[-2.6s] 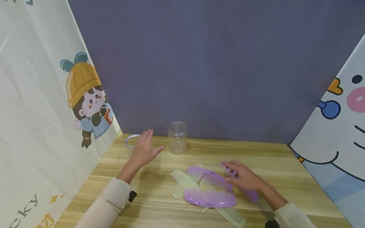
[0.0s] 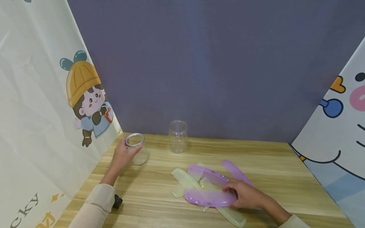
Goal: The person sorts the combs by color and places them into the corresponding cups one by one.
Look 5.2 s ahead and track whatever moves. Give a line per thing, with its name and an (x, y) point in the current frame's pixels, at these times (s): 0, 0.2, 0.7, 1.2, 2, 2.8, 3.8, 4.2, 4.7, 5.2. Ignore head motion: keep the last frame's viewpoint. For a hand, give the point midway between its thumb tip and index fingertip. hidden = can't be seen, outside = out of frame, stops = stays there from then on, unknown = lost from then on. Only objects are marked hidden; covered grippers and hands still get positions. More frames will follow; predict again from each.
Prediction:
purple comb: (211, 198) (211, 198) (211, 198) (212, 196) (211, 189) (204, 174) (189, 148) (181, 142) (171, 139) (161, 138)
right hand: (228, 201) (228, 199) (229, 197) (232, 191) (231, 181) (224, 168) (208, 146) (199, 141) (189, 137) (178, 135)

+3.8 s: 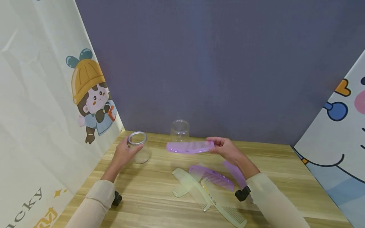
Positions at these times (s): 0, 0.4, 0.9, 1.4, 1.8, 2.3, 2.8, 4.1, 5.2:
purple comb: (190, 148) (183, 142) (173, 138) (163, 137) (157, 137) (147, 137) (140, 139) stops
right hand: (210, 146) (201, 141) (191, 137) (180, 135) (171, 134) (166, 129) (172, 134) (206, 153) (223, 171)

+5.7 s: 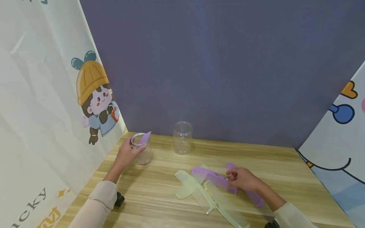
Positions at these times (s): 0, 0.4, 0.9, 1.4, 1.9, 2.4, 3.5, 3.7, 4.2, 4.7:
purple comb: (214, 179) (215, 179) (215, 179) (215, 178) (214, 175) (213, 172) (210, 168) stops
right hand: (230, 182) (231, 192) (233, 192) (234, 189) (234, 182) (232, 175) (228, 168) (227, 168) stops

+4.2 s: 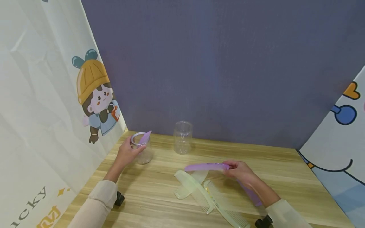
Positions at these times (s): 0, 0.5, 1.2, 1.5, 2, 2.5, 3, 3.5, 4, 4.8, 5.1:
purple comb: (208, 168) (208, 167) (205, 159) (201, 154) (195, 144) (185, 132) (176, 127) (167, 126) (158, 127) (150, 131) (142, 139)
right hand: (226, 170) (225, 168) (224, 158) (220, 154) (214, 144) (205, 132) (196, 126) (185, 124) (174, 121) (161, 122) (160, 121)

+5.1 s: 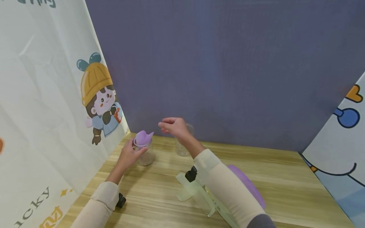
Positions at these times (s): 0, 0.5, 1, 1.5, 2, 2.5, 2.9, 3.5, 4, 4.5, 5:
right hand: (161, 123) (173, 129) (188, 133) (202, 139) (217, 148) (229, 162) (236, 171) (247, 185) (254, 194) (255, 201) (258, 204)

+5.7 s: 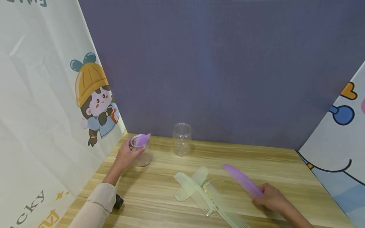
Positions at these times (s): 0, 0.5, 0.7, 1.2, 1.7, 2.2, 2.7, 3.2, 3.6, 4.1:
purple comb: (245, 182) (245, 177) (245, 175) (245, 171) (244, 169) (239, 166) (234, 162) (227, 158) (219, 153) (211, 144)
right hand: (259, 199) (262, 188) (262, 184) (264, 177) (262, 171) (258, 167) (253, 163) (246, 158) (239, 154) (232, 145)

